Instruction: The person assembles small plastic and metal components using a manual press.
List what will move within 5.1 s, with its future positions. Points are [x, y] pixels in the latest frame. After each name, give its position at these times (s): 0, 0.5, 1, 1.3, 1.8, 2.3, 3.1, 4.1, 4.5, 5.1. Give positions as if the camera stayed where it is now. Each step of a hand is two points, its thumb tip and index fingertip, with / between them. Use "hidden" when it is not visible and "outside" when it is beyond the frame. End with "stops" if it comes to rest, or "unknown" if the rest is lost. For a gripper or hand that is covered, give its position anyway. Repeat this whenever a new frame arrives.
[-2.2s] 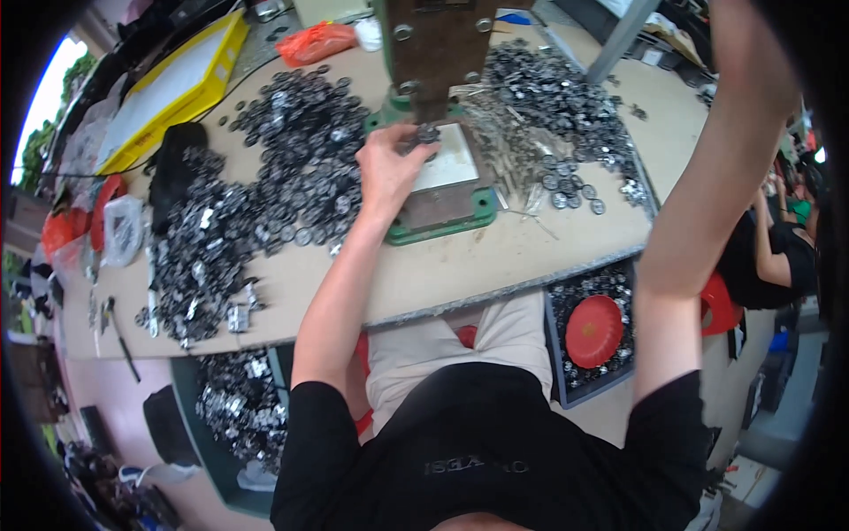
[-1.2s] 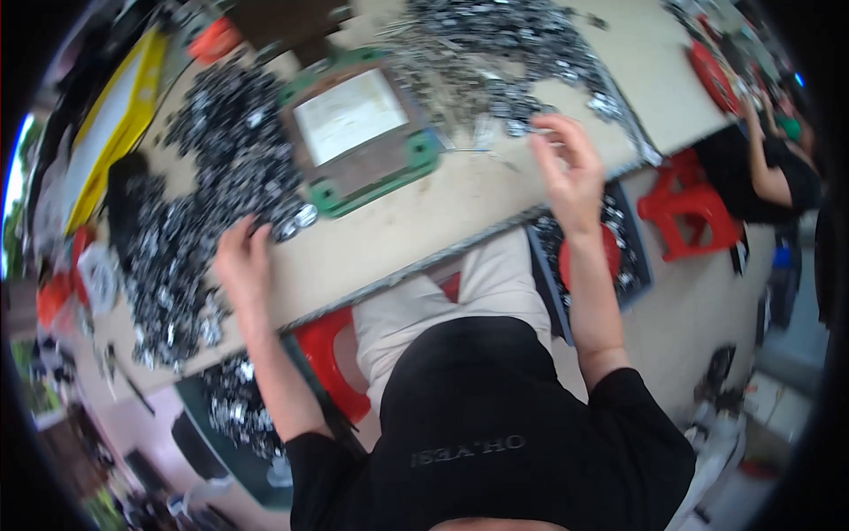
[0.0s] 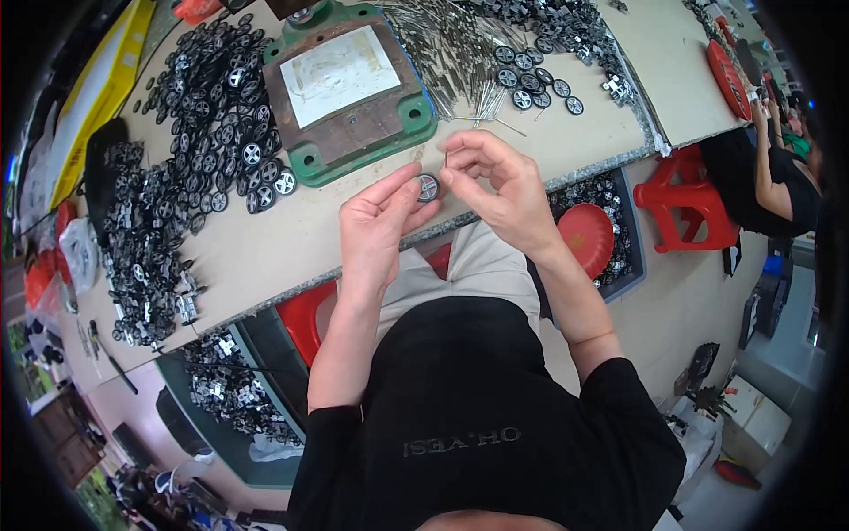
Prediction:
black and silver toy wheel: [426, 187] [430, 194] [431, 194] [428, 194] [426, 186] [425, 190] [451, 191] [449, 198] [454, 201] [445, 199]
thin metal axle: [446, 159] [426, 179] [432, 182] [435, 182] [438, 174] [439, 180] [476, 182] [472, 185] [475, 191] [468, 189]
gray toy chassis: [616, 89] [616, 89] [616, 89] [616, 89] [616, 88] [579, 88] [502, 155] [500, 154] [501, 165] [493, 164]
left hand: [411, 183]/[416, 165] [413, 183]/[421, 165] [414, 193]/[422, 169] [416, 196]/[425, 165] [410, 186]/[423, 160] [411, 190]/[421, 163] [445, 193]/[449, 169] [451, 206]/[447, 176] [450, 203]/[447, 177] [440, 202]/[438, 180]
right hand: [452, 172]/[448, 155] [443, 181]/[437, 167] [453, 187]/[451, 175] [450, 191]/[447, 173] [615, 91]/[627, 86] [582, 98]/[582, 91] [521, 164]/[512, 145] [508, 172]/[508, 148] [508, 178]/[510, 158] [502, 180]/[503, 157]

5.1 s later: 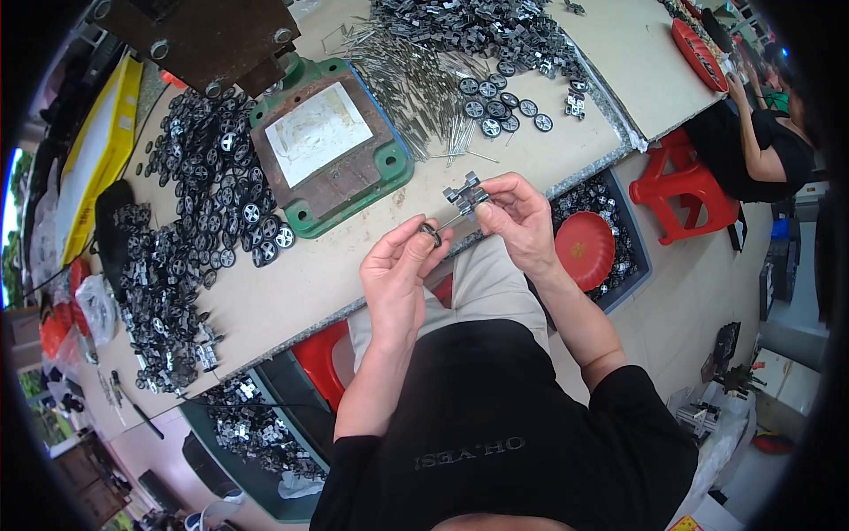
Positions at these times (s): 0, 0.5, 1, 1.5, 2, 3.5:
black and silver toy wheel: [430, 234] [430, 235] [437, 232] hidden hidden [443, 249]
gray toy chassis: [467, 195] [462, 198] [454, 209] [445, 220] [454, 224] [444, 231]
black and silver toy wheel: [543, 122] [543, 122] [543, 122] [543, 122] [524, 134] [473, 209]
left hand: [425, 238]/[422, 217] [423, 236]/[420, 215] [437, 242]/[424, 217] [415, 241]/[422, 216] [424, 239]/[434, 216] [435, 244]/[439, 219]
right hand: [480, 208]/[478, 187] [476, 213]/[473, 190] [471, 222]/[467, 200] [468, 211]/[457, 194] [533, 138]/[533, 125] [465, 233]/[456, 219]

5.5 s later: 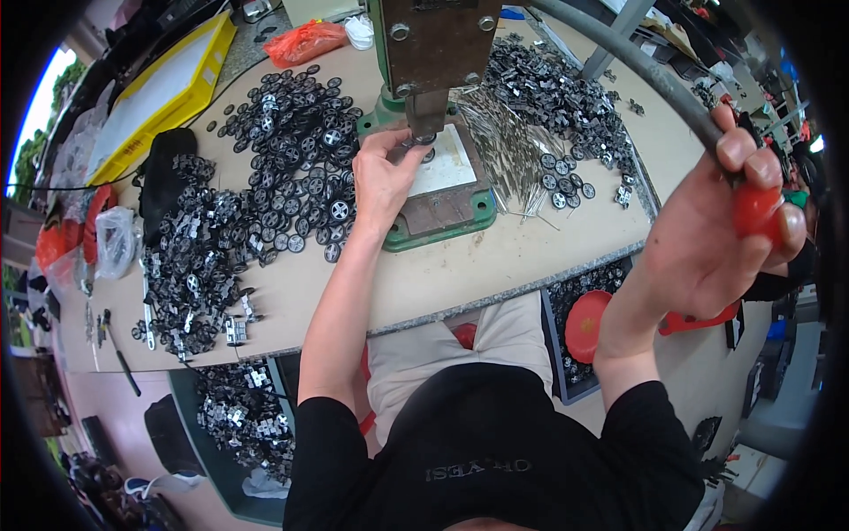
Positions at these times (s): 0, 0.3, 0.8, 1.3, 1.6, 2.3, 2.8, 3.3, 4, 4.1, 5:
black and silver toy wheel: [426, 154] [419, 157] [474, 143] hidden hidden hidden hidden hidden hidden hidden hidden
gray toy chassis: [413, 145] [405, 146] [459, 131] hidden hidden hidden hidden hidden hidden hidden hidden
black and silver toy wheel: [424, 137] [415, 138] [474, 124] hidden hidden hidden hidden hidden hidden hidden hidden
black and silver toy wheel: hidden hidden hidden hidden [303, 234] [444, 275] [475, 273] [476, 274] [481, 265] [482, 264] [495, 268]
thin metal axle: hidden hidden hidden hidden hidden [527, 213] [484, 260] [482, 265] [492, 256] [493, 256] [516, 259]
gray toy chassis: [624, 195] [624, 195] [624, 195] [624, 195] [624, 195] [624, 195] [624, 195] [624, 195] [624, 195] [664, 198] [604, 221]
left hand: [428, 146]/[412, 134] [415, 151]/[401, 140] [458, 142]/[448, 127] [202, 224]/[183, 206] [300, 241]/[288, 230] [441, 273]/[447, 257] [469, 271]/[475, 251] [469, 273]/[476, 253] [476, 267]/[482, 246] [476, 267]/[481, 243] [493, 272]/[495, 249]
right hand: [795, 225]/[787, 181] [787, 218]/[785, 159] unknown

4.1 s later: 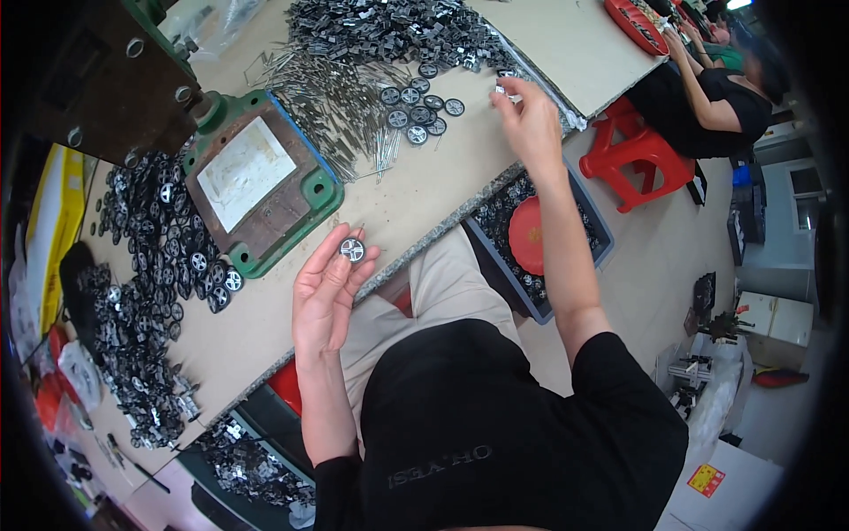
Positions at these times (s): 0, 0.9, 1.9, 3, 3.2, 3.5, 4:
black and silver toy wheel: [352, 250] [365, 249] [365, 252] [382, 253] hidden hidden hidden
thin metal axle: [359, 235] [383, 229] [381, 233] [389, 233] [391, 229] [385, 229] [381, 229]
gray toy chassis: [504, 92] [407, 202] [396, 211] [373, 233] stops
black and silver toy wheel: [417, 134] [417, 134] [417, 134] [417, 134] [417, 134] [417, 134] [405, 165]
left hand: [342, 258]/[344, 226] [362, 256]/[359, 227] [365, 258]/[358, 233] [376, 256]/[366, 225] [374, 259]/[366, 227] [361, 257]/[365, 232] [361, 253]/[363, 229]
right hand: [493, 97]/[499, 82] [419, 200]/[403, 180] [413, 221]/[389, 187] [395, 236]/[376, 215] [393, 233]/[379, 222] [439, 134]/[432, 119] [415, 169]/[411, 155]

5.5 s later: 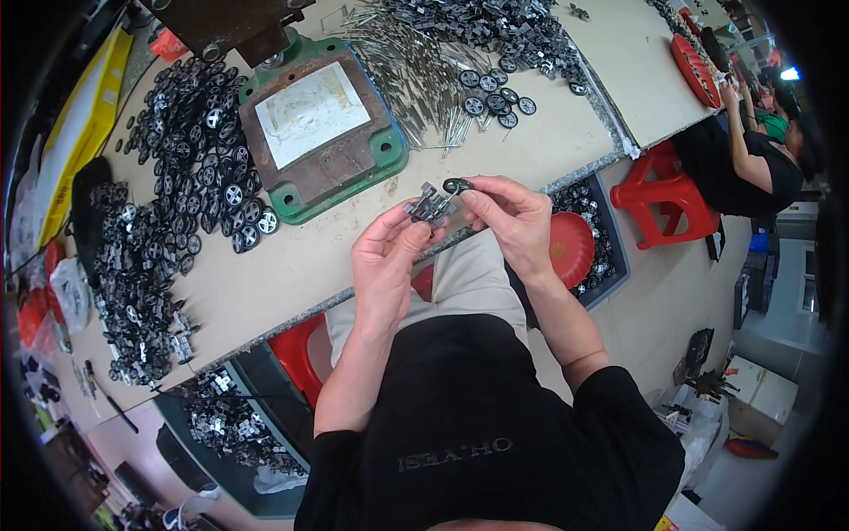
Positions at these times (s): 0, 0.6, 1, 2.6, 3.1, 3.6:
black and silver toy wheel: [436, 223] [439, 234] hidden [319, 99] [307, 108] hidden
gray toy chassis: [431, 206] [441, 212] [436, 213] [301, 90] [288, 101] [99, 221]
black and silver toy wheel: [456, 186] [471, 201] [465, 201] [309, 77] [297, 90] hidden
left hand: [423, 226]/[420, 198] [430, 229]/[428, 201] [427, 232]/[424, 206] [309, 99]/[291, 72] [298, 104]/[278, 75] [101, 241]/[89, 229]
right hand: [467, 198]/[464, 182] [474, 207]/[472, 183] [452, 224]/[446, 213] unknown

